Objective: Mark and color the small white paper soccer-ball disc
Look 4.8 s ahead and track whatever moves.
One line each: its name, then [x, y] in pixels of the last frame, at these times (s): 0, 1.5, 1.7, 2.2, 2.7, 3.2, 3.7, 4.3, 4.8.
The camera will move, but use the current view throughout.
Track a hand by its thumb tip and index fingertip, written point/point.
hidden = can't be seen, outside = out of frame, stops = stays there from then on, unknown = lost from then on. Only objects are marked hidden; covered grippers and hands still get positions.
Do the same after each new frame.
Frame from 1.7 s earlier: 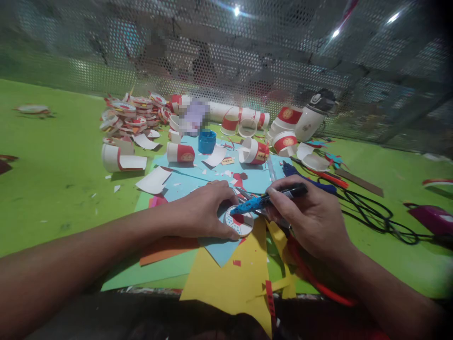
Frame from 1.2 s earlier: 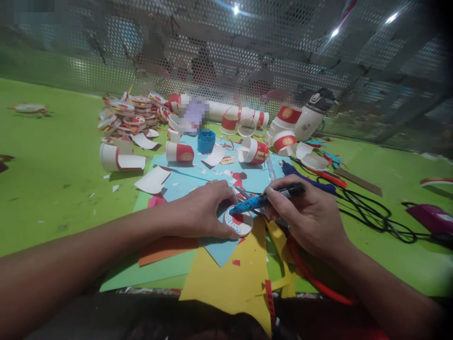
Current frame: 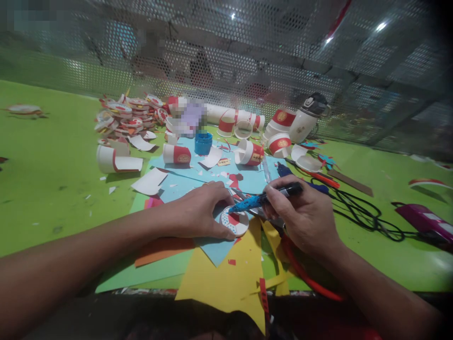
black marker with blue paint-covered tip: [265, 198] [267, 200] [265, 201] [265, 201] [269, 203] [263, 204] [270, 199] [265, 202] [276, 196]
right hand: [266, 190]/[268, 197] [263, 193]/[268, 199] [262, 193]/[267, 199] [261, 195]/[270, 200] [262, 196]/[270, 203] [257, 198]/[264, 203] [267, 192]/[271, 198] [260, 197]/[266, 203] [273, 186]/[277, 196]

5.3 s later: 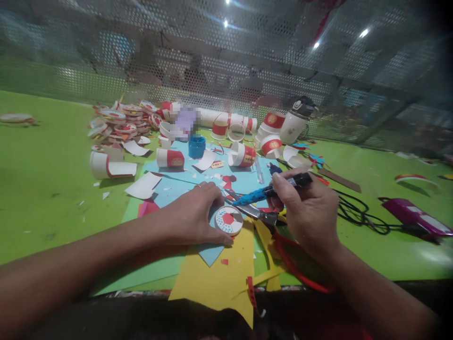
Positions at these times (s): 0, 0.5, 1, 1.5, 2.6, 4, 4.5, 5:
black marker with blue paint-covered tip: [272, 191] [278, 183] [276, 168] [210, 122] [200, 121] [226, 116] [277, 169] [256, 197]
left hand: [232, 242]/[219, 210] [228, 238]/[232, 209] [225, 241]/[223, 211] stops
right hand: [273, 176]/[275, 190] [284, 168]/[283, 182] [281, 151]/[277, 162] [205, 113]/[207, 120] [191, 114]/[194, 118] [224, 99]/[225, 104] [282, 146]/[286, 162] [251, 191]/[255, 197]

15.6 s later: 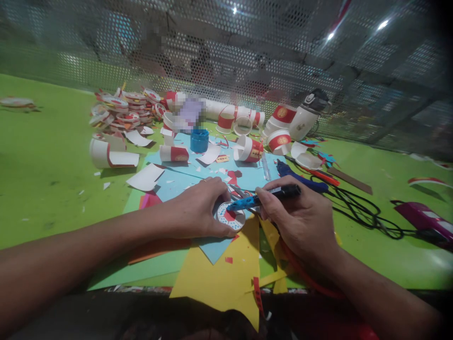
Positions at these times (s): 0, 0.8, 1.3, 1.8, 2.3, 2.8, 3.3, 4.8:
black marker with blue paint-covered tip: [263, 198] [275, 193] [266, 196] [262, 193] [283, 192] [293, 189] [275, 192] [262, 199]
left hand: [235, 233]/[226, 207] [235, 232]/[224, 207] [235, 233]/[226, 206] [234, 231]/[225, 208] [236, 232]/[225, 208] [230, 236]/[243, 204] [233, 235]/[228, 211] [232, 231]/[225, 211]
right hand: [257, 191]/[264, 199] [271, 179]/[276, 193] [262, 187]/[268, 197] [252, 185]/[264, 196] [280, 174]/[286, 194] [294, 167]/[292, 183] [271, 181]/[273, 191] [254, 195]/[259, 200]

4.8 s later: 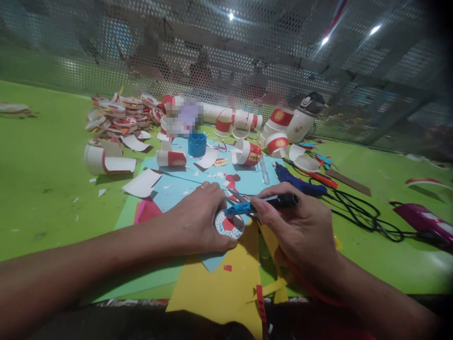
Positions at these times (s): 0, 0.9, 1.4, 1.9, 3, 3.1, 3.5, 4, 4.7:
black marker with blue paint-covered tip: [260, 205] [285, 194] [226, 115] [204, 119] [277, 128] [291, 154] [275, 195] [264, 199] [263, 205]
right hand: [253, 201]/[258, 206] [286, 181]/[284, 191] [221, 103]/[221, 113] [196, 112]/[200, 120] [283, 94]/[289, 124] [304, 118]/[305, 150] [277, 182]/[277, 195] [263, 194]/[264, 200] [259, 202]/[259, 206]

